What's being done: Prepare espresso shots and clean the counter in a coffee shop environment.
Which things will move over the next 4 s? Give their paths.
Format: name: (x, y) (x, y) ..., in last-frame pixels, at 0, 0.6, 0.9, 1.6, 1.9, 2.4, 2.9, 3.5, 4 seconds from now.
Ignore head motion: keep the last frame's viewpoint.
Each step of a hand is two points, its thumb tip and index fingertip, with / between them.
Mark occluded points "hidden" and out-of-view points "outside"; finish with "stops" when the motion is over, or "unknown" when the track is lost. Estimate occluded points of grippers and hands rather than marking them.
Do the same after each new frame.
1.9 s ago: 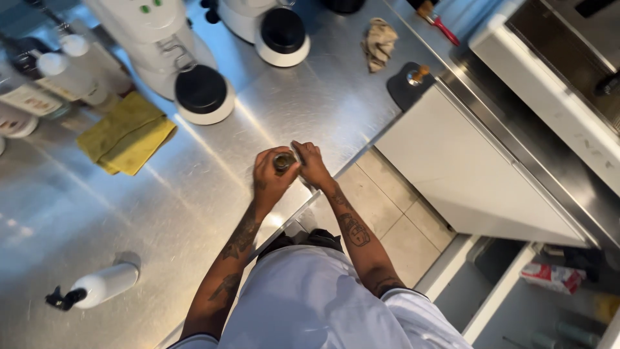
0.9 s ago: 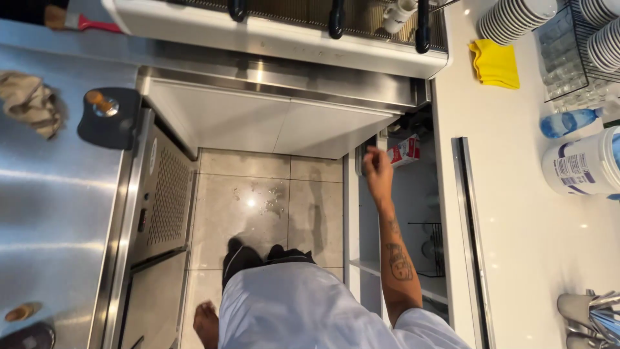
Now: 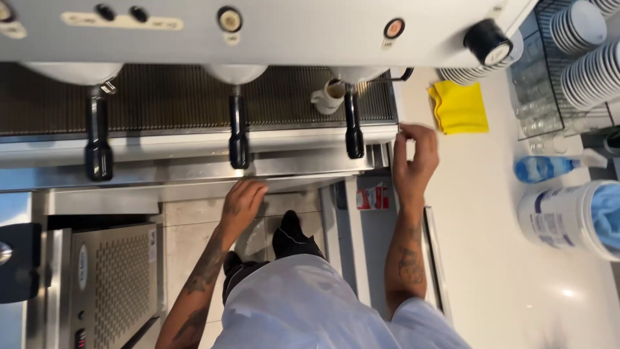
left hand: (267, 189)/(266, 187) (313, 95)/(310, 79) (316, 94)/(314, 82) (316, 93)/(318, 104) stops
right hand: (401, 133)/(400, 125) (402, 38)/(385, 16) (399, 54)/(390, 20) (399, 148)/(397, 138) (400, 147)/(396, 138) (398, 151)/(395, 142) stops

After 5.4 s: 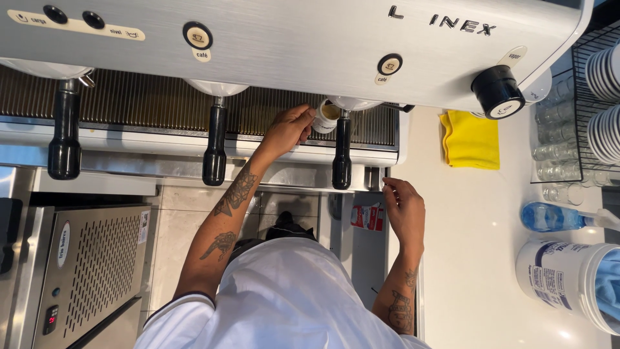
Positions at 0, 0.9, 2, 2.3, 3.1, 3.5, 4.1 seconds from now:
small white ceramic pitcher: (326, 116) outside outside outside outside outside outside
left hand: (312, 112)/(313, 127) outside outside outside outside outside outside
right hand: (388, 188)/(384, 180) (223, 271)/(230, 264) outside outside outside outside outside

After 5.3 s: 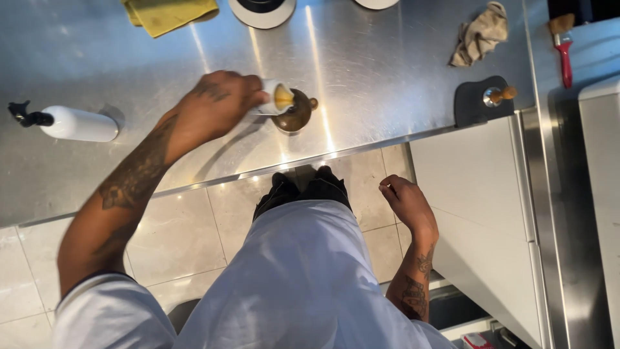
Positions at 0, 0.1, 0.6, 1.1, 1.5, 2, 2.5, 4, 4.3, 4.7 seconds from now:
small white ceramic pitcher: (276, 97) (269, 100) (403, 166) outside outside outside outside hidden hidden outside
left hand: (263, 96)/(253, 104) (255, 98)/(248, 111) (394, 166)/(388, 178) outside outside outside outside outside outside outside
right hand: (382, 190)/(381, 188) (397, 194)/(396, 192) (552, 246)/(548, 245) unknown

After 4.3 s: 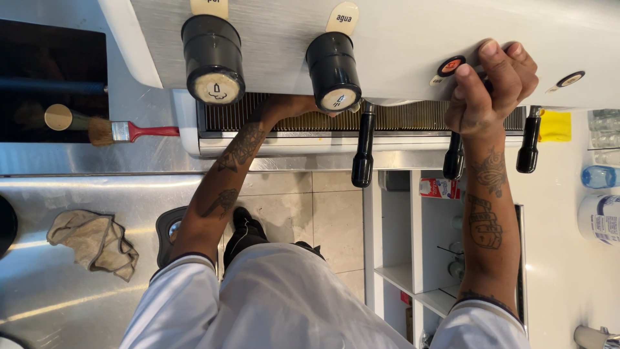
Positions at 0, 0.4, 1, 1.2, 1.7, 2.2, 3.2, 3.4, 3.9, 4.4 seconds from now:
black-handled portafilter: (530, 141) (530, 141) (530, 141) (543, 128) (529, 126) (512, 129) (333, 231) (267, 250) (12, 65) (31, 56)
left hand: (337, 115)/(332, 100) (334, 117)/(337, 97) (284, 195)/(289, 193) (342, 232)/(333, 221) (363, 258)/(352, 253) (360, 292)/(340, 287) outside outside (186, 331)/(178, 323) (123, 294)/(117, 285)
right hand: (473, 91)/(463, 67) (455, 116)/(478, 79) (575, 170)/(546, 163) (527, 128)/(517, 129) (517, 121)/(506, 132) (480, 129)/(488, 135) (317, 255)/(332, 253) (261, 276)/(273, 270) (39, 101)/(44, 95) (59, 93)/(50, 65)

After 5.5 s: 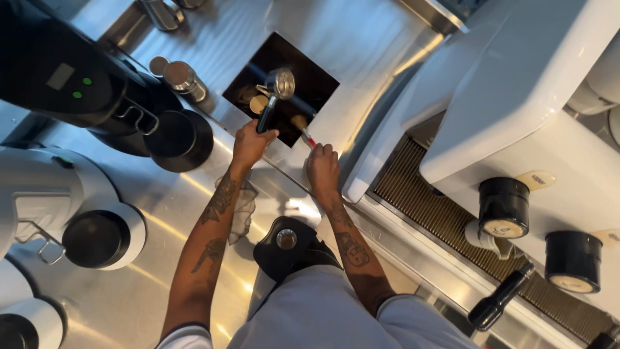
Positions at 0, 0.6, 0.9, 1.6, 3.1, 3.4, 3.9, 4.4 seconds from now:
black-handled portafilter: (273, 99) (265, 113) (254, 112) (256, 116) (246, 115) (250, 124) (258, 124) (255, 120)
red-handled brush: (307, 136) (291, 112) (282, 102) (277, 109) (294, 116) (285, 108) (282, 104) hidden
left hand: (275, 130)/(267, 132) (260, 140)/(250, 138) (252, 140)/(244, 140) (238, 136)/(239, 133) (249, 144)/(244, 145) (248, 155)/(244, 153) (253, 159)/(250, 154) (249, 140)/(238, 139)
right hand: (313, 158)/(318, 146) (299, 122)/(304, 122) (293, 108)/(296, 117) (278, 114)/(284, 128) (301, 122)/(302, 132) (290, 110)/(294, 125) (288, 103)/(294, 113) (284, 121)/(285, 123)

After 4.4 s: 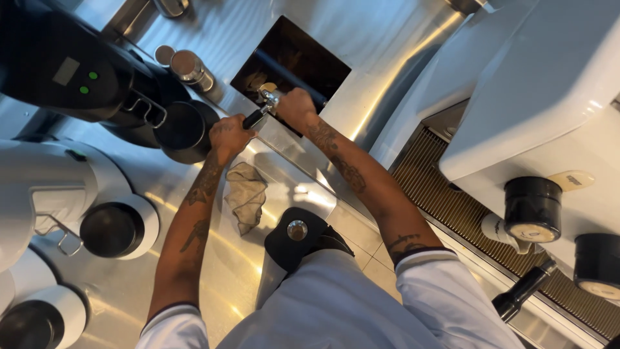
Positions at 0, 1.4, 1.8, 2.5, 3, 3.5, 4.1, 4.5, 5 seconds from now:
black-handled portafilter: (262, 111) (240, 186) (151, 283) (42, 293) (54, 285) (53, 301) (59, 295) stops
red-handled brush: hidden (306, 136) (302, 148) (294, 185) stops
left hand: (256, 131)/(245, 130) (253, 215)/(255, 224) (184, 294)/(190, 299) (79, 288)/(88, 292) (87, 283)/(99, 284) (54, 307)/(98, 300) (58, 301)/(102, 293) (60, 292)/(102, 290) (57, 296)/(101, 291)
right hand: (292, 111)/(292, 113) (317, 147)/(318, 141) (310, 155)/(317, 142) (28, 267)/outside (36, 261)/outside (36, 242)/outside (262, 263)/(258, 238) (300, 243)/(299, 228) (297, 245)/(301, 236)

